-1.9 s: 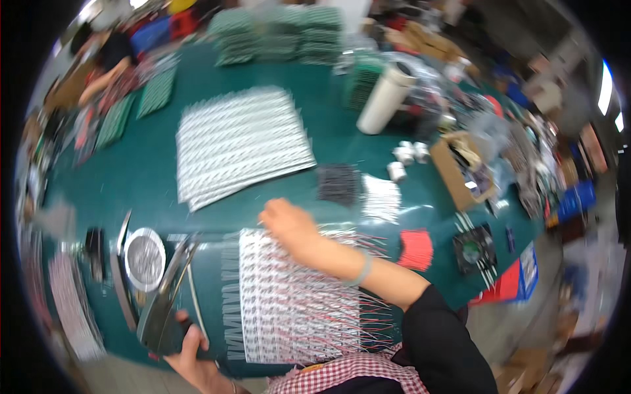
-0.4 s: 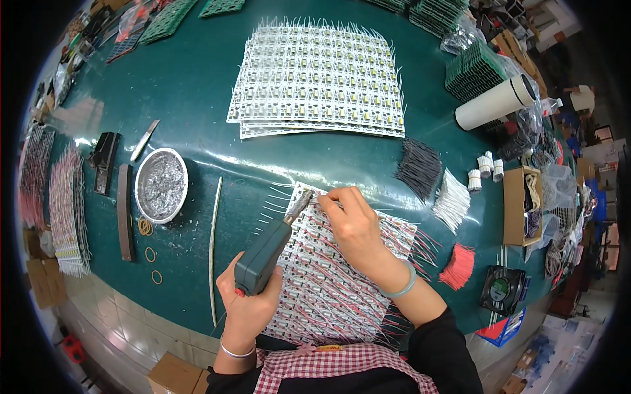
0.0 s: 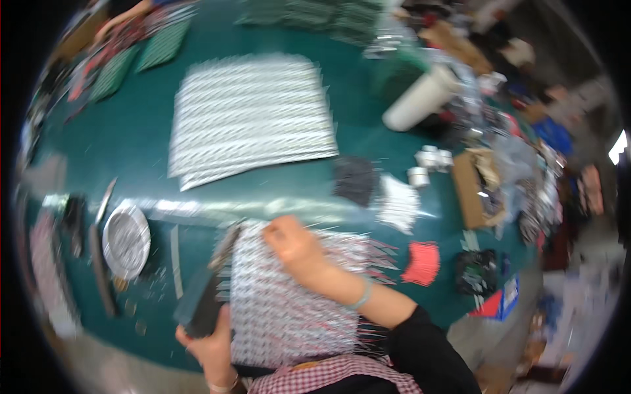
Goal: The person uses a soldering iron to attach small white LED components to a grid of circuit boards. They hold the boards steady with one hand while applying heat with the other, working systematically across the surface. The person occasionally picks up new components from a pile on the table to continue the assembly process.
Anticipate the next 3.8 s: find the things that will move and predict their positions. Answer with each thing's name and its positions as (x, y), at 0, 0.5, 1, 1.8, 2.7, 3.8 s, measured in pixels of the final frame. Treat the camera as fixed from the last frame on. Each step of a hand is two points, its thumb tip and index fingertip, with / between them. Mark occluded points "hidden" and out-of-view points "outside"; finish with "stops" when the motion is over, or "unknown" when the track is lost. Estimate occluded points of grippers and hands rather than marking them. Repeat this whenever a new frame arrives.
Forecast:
green soldering gun: (204, 291) (195, 287) (184, 293) (223, 297) (216, 301) (109, 312)
left hand: (226, 309)/(186, 307) (220, 308)/(185, 289) (204, 308)/(187, 300) (235, 314)/(225, 307) (230, 316)/(221, 313) (138, 325)/(122, 318)
right hand: (274, 245)/(271, 237) (269, 244)/(270, 239) (265, 255)/(257, 246) (282, 252)/(267, 240) stops

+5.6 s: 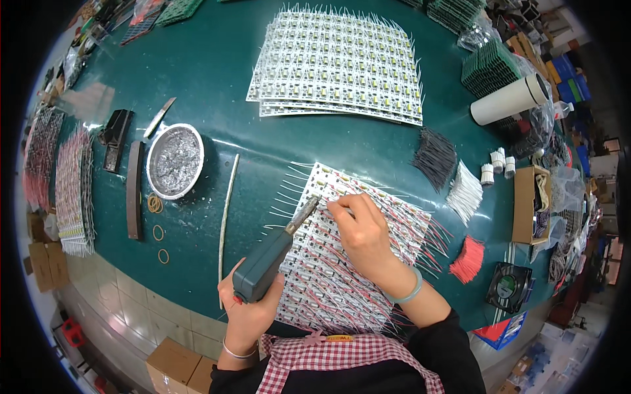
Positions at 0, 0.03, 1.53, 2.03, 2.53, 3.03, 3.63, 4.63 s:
green soldering gun: (269, 256) (269, 256) (258, 265) (263, 269) (263, 269) (254, 271) (259, 281) (251, 284)
left hand: (279, 276)/(271, 267) (279, 276)/(271, 267) (271, 285)/(260, 275) (272, 288)/(264, 278) (271, 287)/(264, 280) (270, 297)/(240, 280) (269, 299)/(258, 290) (265, 302)/(251, 291)
right hand: (342, 220)/(334, 204) (342, 220)/(334, 204) (341, 232)/(329, 216) (337, 232)/(327, 217) (336, 232)/(327, 217) (339, 237)/(332, 223) (332, 242)/(322, 229) (333, 244)/(323, 231)

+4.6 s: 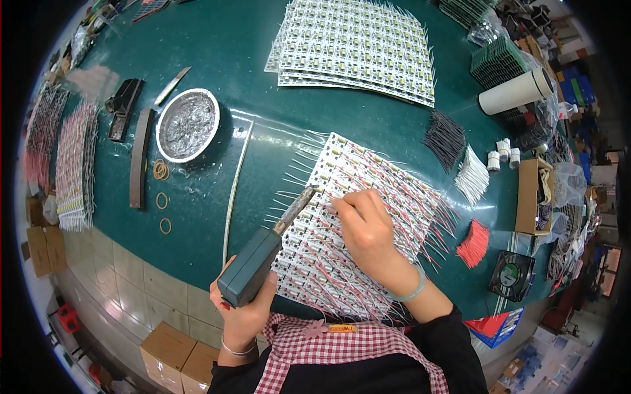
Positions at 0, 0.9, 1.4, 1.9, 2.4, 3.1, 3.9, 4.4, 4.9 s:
green soldering gun: (258, 254) (267, 262) (256, 265) (253, 269) (260, 275) (253, 277) (254, 287) stops
left hand: (272, 274)/(258, 262) (272, 280)/(265, 273) (267, 284)/(257, 275) (262, 287)/(249, 278) (266, 293)/(259, 284) (264, 295)/(254, 283) (263, 304)/(252, 293) stops
right hand: (345, 217)/(336, 201) (340, 226)/(329, 210) (340, 226)/(329, 210) (335, 235)/(326, 223) (333, 236)/(325, 223) (333, 233)/(323, 223) (326, 241)/(317, 237) stops

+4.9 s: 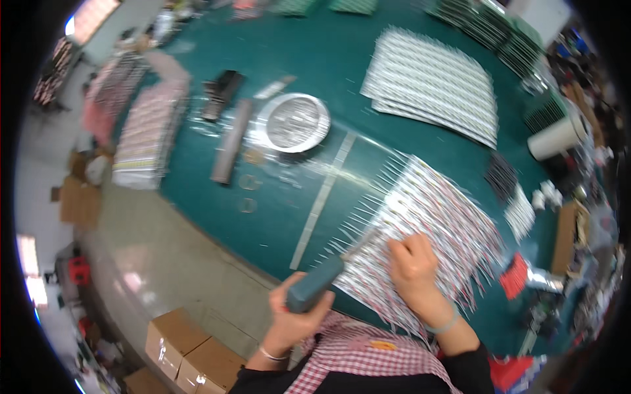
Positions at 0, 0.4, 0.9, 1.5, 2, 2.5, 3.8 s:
green soldering gun: (324, 276) (325, 277) (312, 285) (320, 286) (311, 287) (305, 295) (303, 295)
left hand: (330, 293)/(319, 283) (330, 297)/(318, 286) (319, 304)/(310, 292) (322, 303)/(317, 294) (318, 306)/(308, 295) (313, 311)/(305, 300) (310, 313)/(303, 300)
right hand: (396, 253)/(391, 244) (398, 251)/(394, 244) (390, 260)/(387, 252) (391, 259)/(387, 251) (391, 259)/(387, 252) (384, 265)/(381, 261) (380, 268)/(381, 261)

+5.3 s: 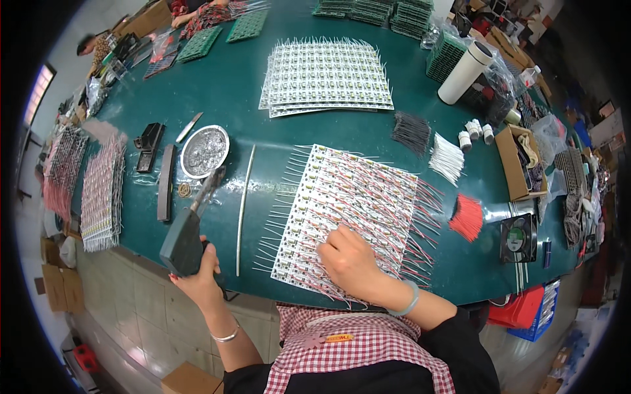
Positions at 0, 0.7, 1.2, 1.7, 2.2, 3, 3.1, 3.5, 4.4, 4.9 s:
green soldering gun: (186, 230) (191, 263) (204, 270) (212, 265) (213, 268) (209, 280) (206, 288) (204, 293) (235, 294) (257, 309)
small bunch of white wires: hidden hidden hidden hidden hidden hidden hidden (447, 158) (310, 239) (305, 255)
left hand: (209, 245)/(197, 235) (216, 277)/(201, 266) (226, 281)/(216, 276) (233, 277)/(228, 275) (233, 280)/(227, 276) (228, 286)/(220, 283) (228, 296)/(217, 290) (227, 302)/(212, 291) (259, 309)/(240, 291) (273, 321)/(262, 310)
right hand: (327, 258)/(326, 255) (439, 173)/(440, 173) (442, 168)/(442, 167) (446, 165)/(446, 164) (445, 165)/(444, 163) (453, 174)/(453, 174) (446, 174)/(445, 176) (452, 175)/(450, 173) (334, 244)/(317, 237) (319, 264)/(306, 253)

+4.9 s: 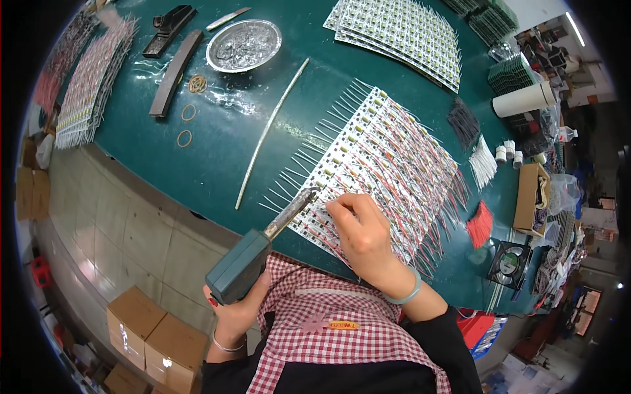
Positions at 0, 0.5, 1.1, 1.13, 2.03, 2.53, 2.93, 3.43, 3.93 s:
green soldering gun: (248, 256) (256, 262) (251, 266) (251, 266) (260, 261) (250, 265) (241, 266) (248, 275) (258, 274)
small bunch of white wires: (327, 205) (322, 206) (323, 204) (323, 204) (322, 201) (323, 202) (324, 208) (314, 218) (314, 215)
left hand: (266, 276)/(254, 259) (266, 281)/(258, 270) (263, 281)/(255, 271) (262, 281)/(255, 271) (266, 279)/(260, 272) (262, 281)/(253, 268) (258, 285)/(247, 270) (260, 292)/(251, 277) (263, 290)/(253, 282)
right hand: (340, 221)/(332, 204) (332, 220)/(328, 204) (332, 220)/(328, 204) (331, 220)/(328, 204) (335, 223)/(327, 204) (333, 219)/(327, 205) (338, 220)/(331, 208) (324, 226)/(319, 217) (323, 224)/(318, 217)

